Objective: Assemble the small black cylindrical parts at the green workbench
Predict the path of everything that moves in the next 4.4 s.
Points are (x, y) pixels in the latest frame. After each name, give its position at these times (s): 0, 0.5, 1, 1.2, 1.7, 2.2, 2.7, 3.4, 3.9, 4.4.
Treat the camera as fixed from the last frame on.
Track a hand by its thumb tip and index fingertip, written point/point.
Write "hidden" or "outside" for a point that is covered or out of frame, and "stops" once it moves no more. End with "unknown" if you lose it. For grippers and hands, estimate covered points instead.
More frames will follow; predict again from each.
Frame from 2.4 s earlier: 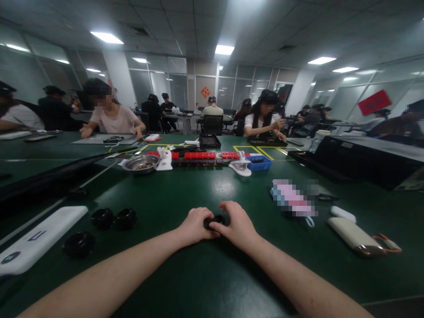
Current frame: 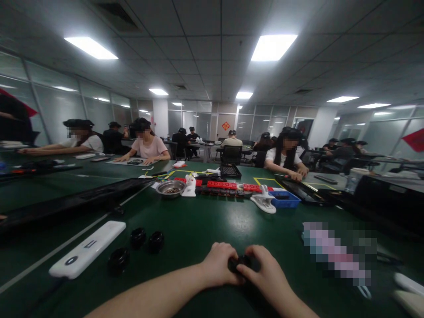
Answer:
right hand: (243, 262)/(245, 254) (243, 260)/(245, 258) (243, 263)/(244, 260) (247, 265)/(239, 248) (246, 259)/(243, 244) (245, 263)/(243, 244) (243, 258)/(245, 251) (248, 268)/(237, 255) stops

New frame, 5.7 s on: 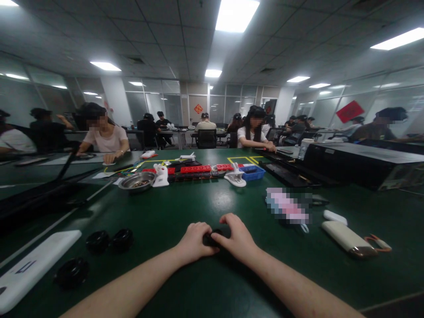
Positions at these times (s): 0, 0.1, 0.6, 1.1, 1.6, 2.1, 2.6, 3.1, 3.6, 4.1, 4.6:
right hand: (216, 235)/(220, 226) (216, 236)/(217, 231) (215, 237)/(219, 231) (215, 238)/(219, 231) (216, 237)/(218, 231) (216, 237)/(217, 231) (218, 237)/(214, 233) (217, 238)/(213, 233) (217, 238)/(211, 229) (218, 236)/(212, 224) (218, 236)/(213, 222)

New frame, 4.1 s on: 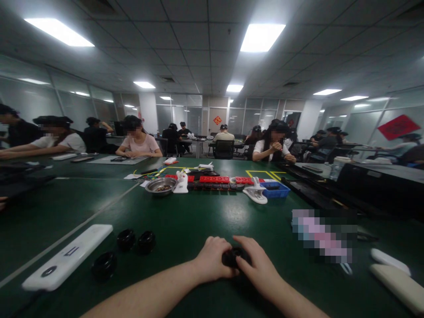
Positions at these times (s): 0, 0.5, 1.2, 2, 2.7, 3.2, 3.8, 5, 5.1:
right hand: (239, 256)/(233, 240) (239, 256)/(234, 239) (237, 260)/(234, 251) (237, 255)/(238, 248) (239, 261)/(233, 238) (240, 261)/(234, 239) (235, 257)/(237, 250) (235, 253)/(240, 247) (236, 254)/(236, 251)

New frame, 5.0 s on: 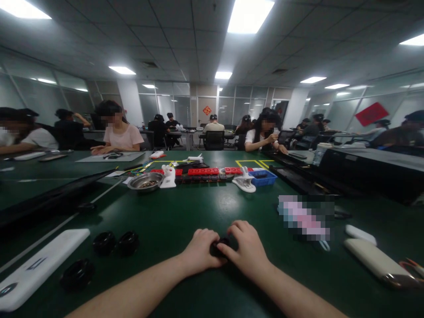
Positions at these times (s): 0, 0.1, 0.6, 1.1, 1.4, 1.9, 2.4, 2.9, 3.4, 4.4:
right hand: (222, 244)/(227, 238) (223, 245)/(223, 242) (227, 249)/(219, 237) (225, 246)/(219, 233) (227, 248)/(221, 240) (227, 250)/(220, 237) (228, 247)/(220, 233) (226, 249)/(221, 229) (225, 250)/(224, 228) (223, 245)/(224, 231)

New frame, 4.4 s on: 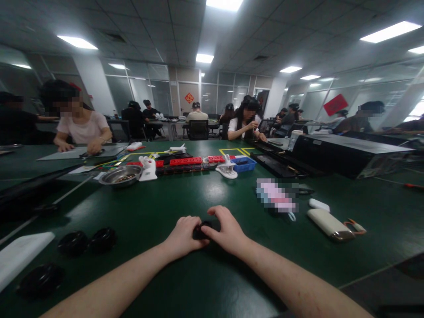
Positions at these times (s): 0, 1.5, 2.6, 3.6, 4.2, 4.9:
right hand: (205, 228)/(206, 216) (206, 231)/(203, 225) (208, 229)/(206, 215) (207, 231)/(204, 216) (206, 228)/(209, 219) (209, 231)/(200, 222)

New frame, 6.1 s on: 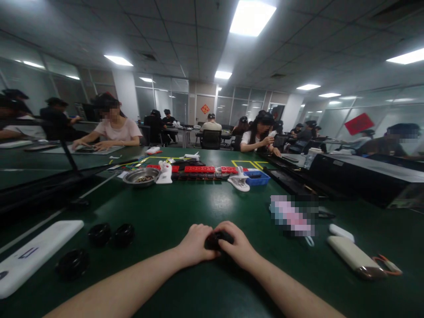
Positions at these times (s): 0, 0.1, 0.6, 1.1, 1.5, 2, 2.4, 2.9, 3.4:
right hand: (221, 243)/(215, 235) (222, 243)/(215, 227) (220, 241)/(217, 223) (219, 240)/(220, 229) (219, 241)/(219, 226) (218, 242)/(220, 227) (220, 240)/(220, 227) (218, 242)/(220, 230) (218, 239)/(221, 234)

